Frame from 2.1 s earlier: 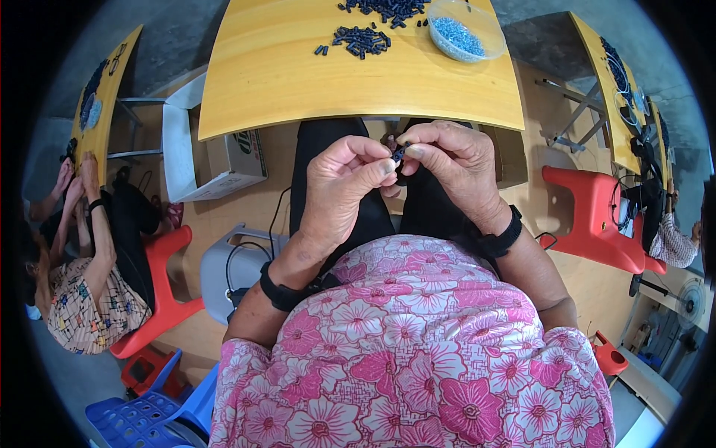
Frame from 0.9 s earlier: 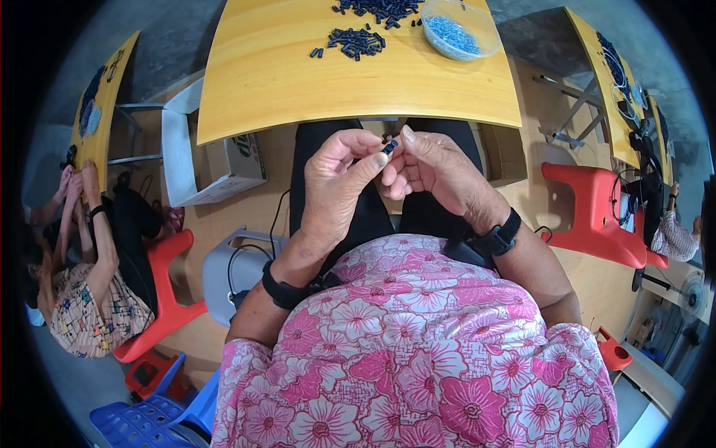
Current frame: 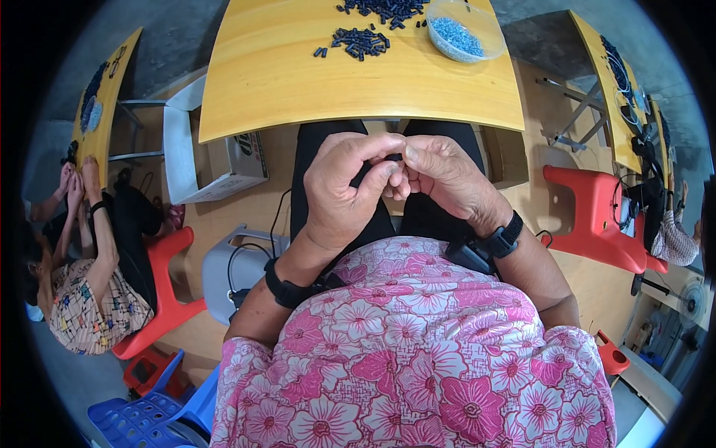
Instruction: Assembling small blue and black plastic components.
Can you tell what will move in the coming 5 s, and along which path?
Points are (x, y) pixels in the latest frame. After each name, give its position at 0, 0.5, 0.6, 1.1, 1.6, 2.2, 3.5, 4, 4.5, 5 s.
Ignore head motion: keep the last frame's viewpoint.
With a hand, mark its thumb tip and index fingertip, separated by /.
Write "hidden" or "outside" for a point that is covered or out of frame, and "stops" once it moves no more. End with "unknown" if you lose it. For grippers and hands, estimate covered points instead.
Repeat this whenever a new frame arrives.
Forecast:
small dark blue plastic component: (394, 158) (399, 158) (397, 158) (395, 169) (396, 169) (393, 174) (391, 168) (390, 162) (393, 165) (395, 169)
left hand: (386, 161)/(390, 141) (399, 181)/(390, 129) (403, 187)/(397, 133) (416, 197)/(400, 144) (389, 172)/(395, 147) (383, 161)/(393, 173) (412, 182)/(404, 152) (379, 153)/(390, 138) (382, 159)/(390, 138) (414, 192)/(401, 145)
right hand: (406, 146)/(389, 165) (399, 169)/(389, 153) (399, 175)/(391, 150) (393, 192)/(385, 156) (396, 193)/(384, 162) (391, 191)/(385, 160) (392, 185)/(389, 163) (392, 177)/(380, 152) (393, 183)/(386, 155) (393, 184)/(391, 161)

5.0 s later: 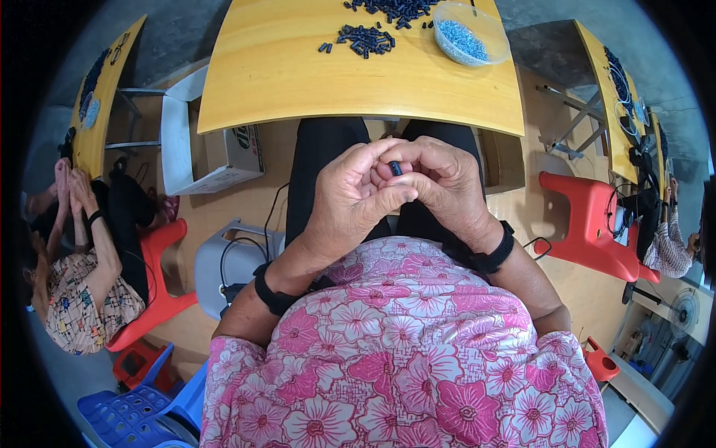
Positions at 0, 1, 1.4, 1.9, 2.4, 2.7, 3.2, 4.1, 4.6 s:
small dark blue plastic component: (395, 168) (394, 160) (393, 155) (394, 150) (396, 157) (396, 147) (393, 141) (397, 148) (397, 149)
left hand: (414, 193)/(402, 145) (380, 156)/(388, 140) (378, 157)/(381, 134) (382, 160)/(381, 135) (393, 164)/(388, 153) (390, 153)/(386, 146) (380, 146)/(378, 137) (379, 148)/(391, 150) (381, 148)/(392, 155)
right hand: (393, 184)/(391, 161) (394, 166)/(386, 153) (400, 159)/(387, 144) (403, 149)/(391, 138) (406, 155)/(396, 146) (405, 144)/(393, 141) stops

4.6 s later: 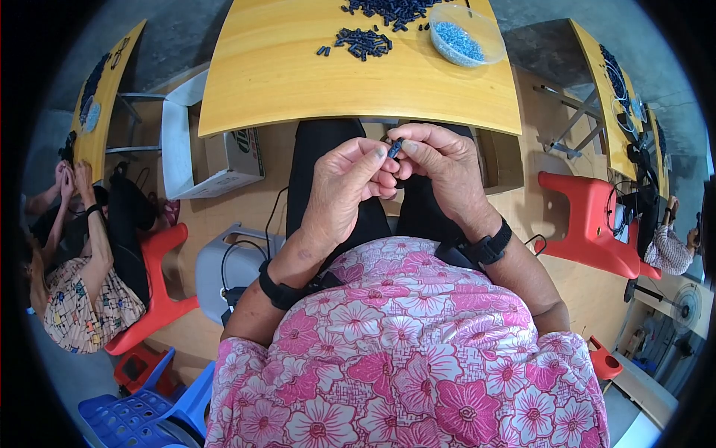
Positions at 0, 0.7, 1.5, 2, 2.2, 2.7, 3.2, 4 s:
left hand: (378, 147)/(388, 154) (389, 156)/(392, 152) (388, 161)/(389, 147) (388, 161)/(386, 133) (387, 160)/(386, 130) (389, 159)/(388, 147) (388, 162)/(388, 151) (405, 169)/(402, 135)
right hand: (406, 144)/(392, 136) (407, 142)/(392, 134) (399, 151)/(388, 168) (398, 155)/(378, 151) (397, 152)/(380, 146) (410, 139)/(389, 140) (397, 152)/(382, 165) (392, 165)/(383, 155)

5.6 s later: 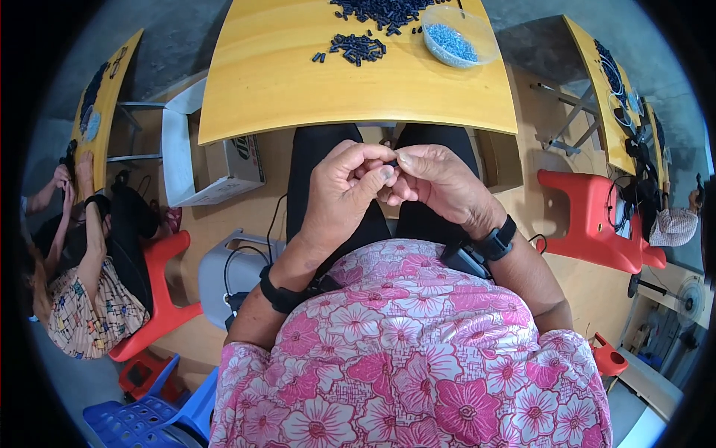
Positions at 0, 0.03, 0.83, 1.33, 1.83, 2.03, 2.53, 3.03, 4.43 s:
small dark blue plastic component: (393, 164) (393, 163) (389, 159) (383, 162) (379, 166) (377, 165) (381, 159) (384, 152) (386, 164)
left hand: (389, 170)/(392, 160) (388, 170)/(392, 160) (385, 166)/(387, 160) (392, 171)/(392, 150) (391, 171)/(392, 153) (390, 171)/(391, 157) (391, 168)/(393, 147) (378, 162)/(376, 154) (382, 165)/(389, 178)
right hand: (405, 150)/(388, 173) (404, 150)/(388, 173) (402, 147)/(385, 173) (387, 172)/(375, 169) (381, 174)/(369, 164) (381, 173)/(368, 166) (390, 161)/(378, 169) (397, 148)/(383, 165) (391, 156)/(382, 163)

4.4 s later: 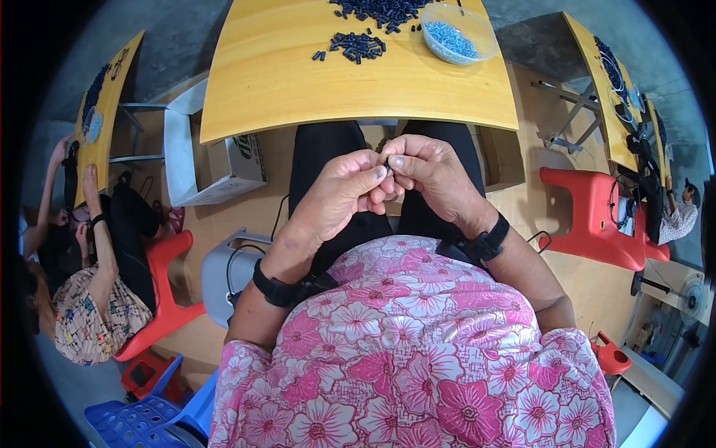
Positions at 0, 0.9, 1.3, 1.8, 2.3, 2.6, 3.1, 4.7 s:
small dark blue plastic component: (387, 164) (387, 154) (387, 157) (382, 133) (378, 114) (377, 105) (375, 107) (385, 100)
left hand: (383, 164)/(390, 177) (378, 155)/(385, 162) (375, 156)/(382, 161) (381, 140)/(387, 146) (376, 109)/(373, 96) (380, 111)/(379, 91) (377, 109)/(376, 102) (385, 106)/(378, 103)
right hand: (392, 156)/(383, 162) (395, 163)/(388, 143) (388, 171)/(388, 143) (388, 154)/(384, 130) (388, 104)/(388, 97) (382, 106)/(384, 98) stops

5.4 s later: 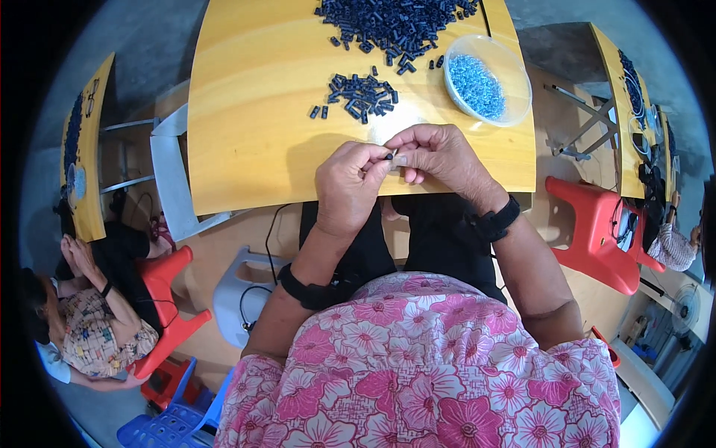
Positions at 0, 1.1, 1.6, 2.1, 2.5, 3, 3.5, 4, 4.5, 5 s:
small dark blue plastic component: (389, 157) hidden hidden hidden hidden hidden (391, 156) (398, 157) (378, 194) (382, 211)
left hand: (389, 166)/(388, 158) (388, 167)/(387, 160) (388, 169)/(383, 164) (382, 168)/(384, 165) (382, 170)/(385, 165) (383, 174)/(388, 167) (381, 174)/(375, 137) (384, 176)/(379, 150) (370, 200)/(375, 191) (373, 213)/(379, 202)
right hand: (396, 159)/(392, 152) (393, 161)/(392, 156) (389, 168)/(391, 162) (390, 170)/(391, 164) (391, 170)/(390, 165) (391, 173)/(392, 169) (395, 169)/(393, 149) (395, 167)/(402, 159) (385, 205)/(389, 204) (399, 220)/(392, 213)

